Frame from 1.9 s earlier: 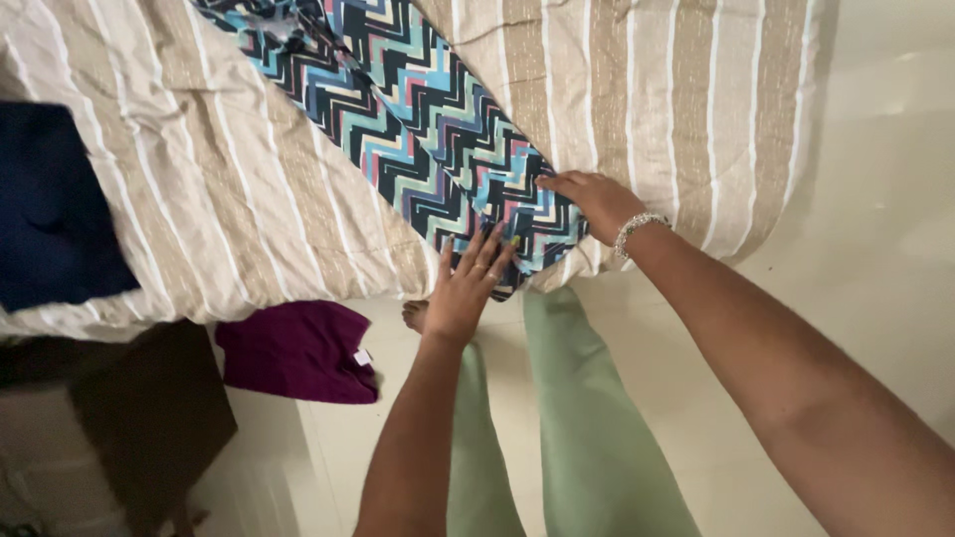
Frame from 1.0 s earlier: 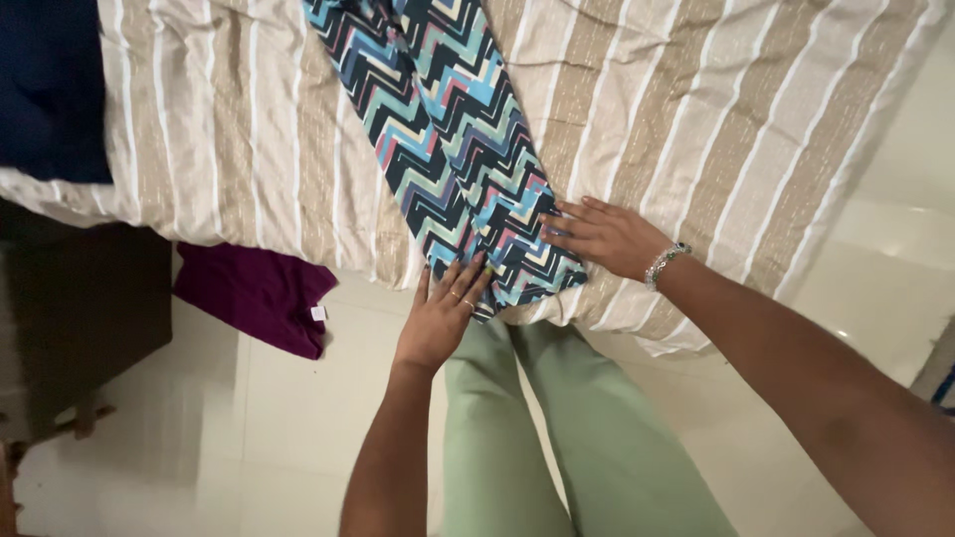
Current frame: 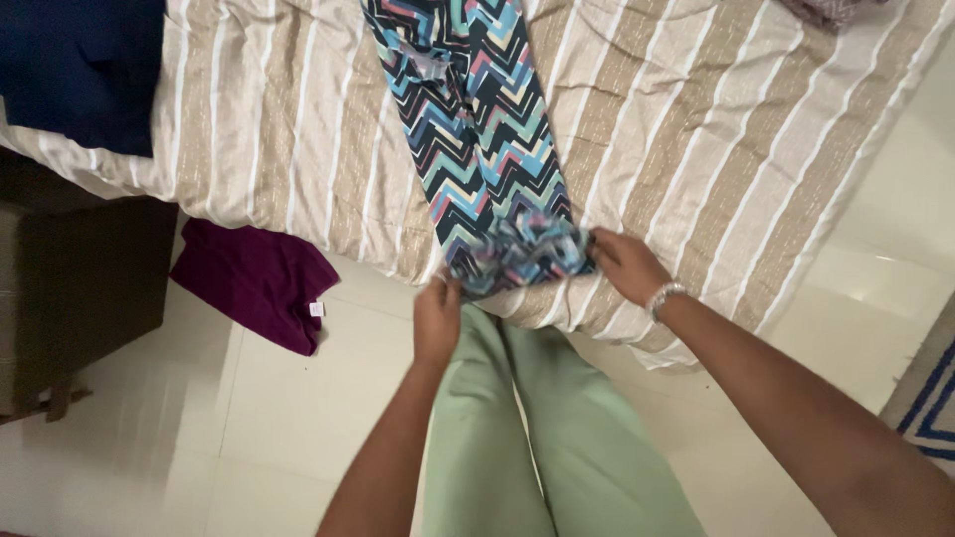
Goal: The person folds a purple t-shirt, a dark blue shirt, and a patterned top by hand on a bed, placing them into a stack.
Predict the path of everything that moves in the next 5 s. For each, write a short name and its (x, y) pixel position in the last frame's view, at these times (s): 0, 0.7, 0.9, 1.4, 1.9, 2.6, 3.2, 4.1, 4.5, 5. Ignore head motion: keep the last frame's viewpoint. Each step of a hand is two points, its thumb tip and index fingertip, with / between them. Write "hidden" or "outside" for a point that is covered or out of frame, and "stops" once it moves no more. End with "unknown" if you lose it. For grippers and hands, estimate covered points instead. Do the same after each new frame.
blue and black zigzag-patterned garment: (477, 127) (475, 134) (478, 130) (487, 114) (491, 150) (489, 153) (486, 155) (476, 152) stops
left hand: (455, 277)/(453, 271) (439, 259)/(432, 245) (480, 297)/(477, 266) (497, 252)/(495, 210) (507, 308)/(509, 273) (456, 251)/(457, 244) (437, 220)/(437, 217) (432, 246)/(437, 244) (437, 251)/(440, 246) (446, 233)/(432, 236)
right hand: (592, 254)/(586, 246) (580, 223)/(584, 205) (569, 258)/(560, 224) (561, 241)/(532, 202) (571, 282)/(544, 258) (573, 209)/(561, 197) (565, 167)/(566, 157) (567, 226)/(578, 223) (554, 217)/(567, 202) (549, 184)/(557, 182)

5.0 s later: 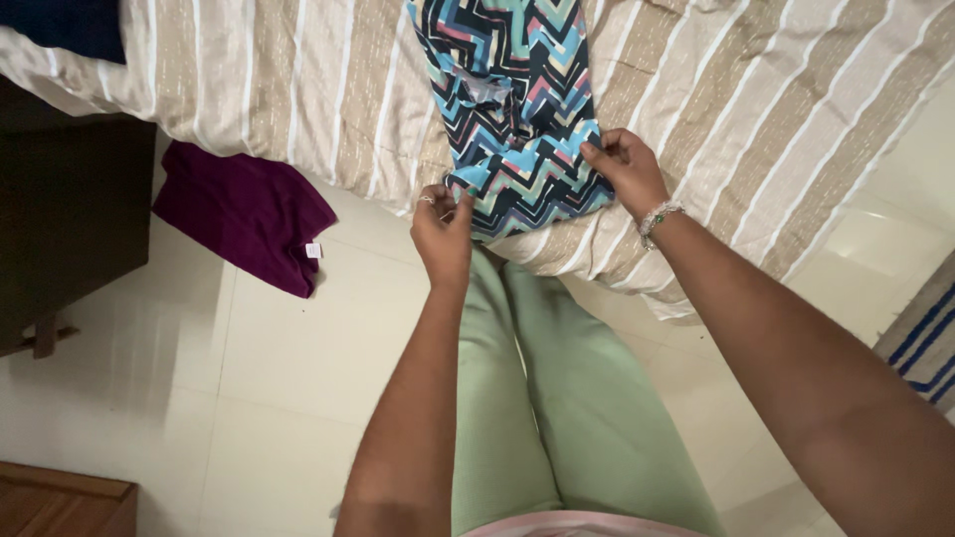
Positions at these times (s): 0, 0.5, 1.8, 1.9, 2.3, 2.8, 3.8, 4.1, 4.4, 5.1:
blue and black zigzag-patterned garment: (513, 107) (516, 99) (512, 101) (509, 100) (502, 108) (530, 272) (505, 180) (516, 182) (500, 218) outside
left hand: (472, 192)/(455, 194) (476, 190)/(472, 188) (499, 222)/(508, 171) (501, 220)/(506, 170) (505, 246)/(504, 196) (520, 389)/(527, 338) (434, 216)/(421, 197) (481, 221)/(461, 196) (471, 257)/(470, 239) outside
right hand: (586, 148)/(594, 147) (590, 141)/(597, 145) (574, 219)/(541, 162) (577, 216)/(538, 166) (577, 234)/(545, 192) (610, 375)/(567, 346) (557, 154)/(590, 123) (547, 184)/(588, 142) (525, 252)/(545, 191) unknown

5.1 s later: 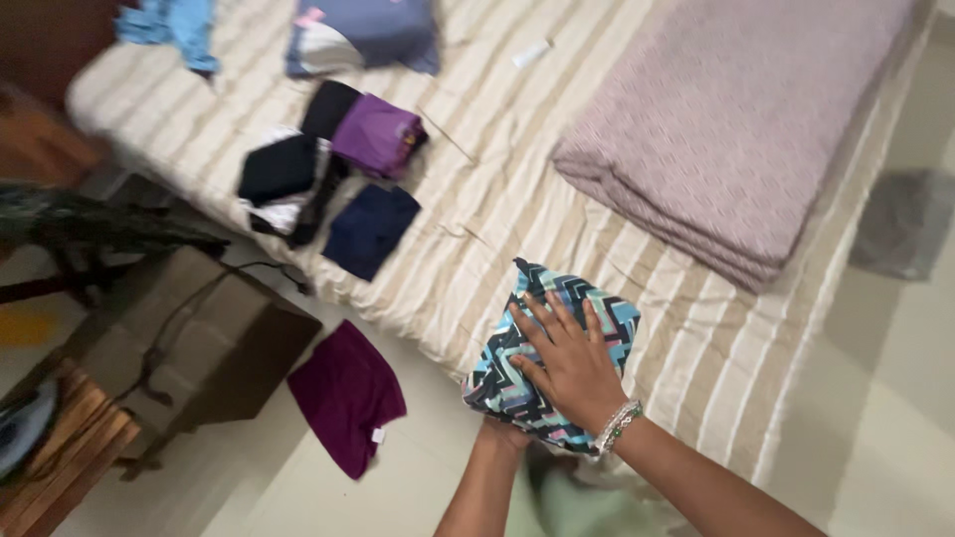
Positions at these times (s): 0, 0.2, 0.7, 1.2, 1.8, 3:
blue and black zigzag-patterned garment: (552, 358) (521, 375) (336, 372) (226, 326) (305, 176) (363, 125)
left hand: (505, 347)/(535, 321) (477, 369)/(510, 339) (284, 373)/(319, 346) (129, 316)/(193, 305) (247, 191)/(272, 173) (264, 227)/(262, 221)
right hand: (512, 358)/(513, 304) (496, 391)/(492, 328) (426, 324)/(383, 352) (260, 315)/(272, 296) (329, 164)/(347, 155) (339, 162)/(356, 140)

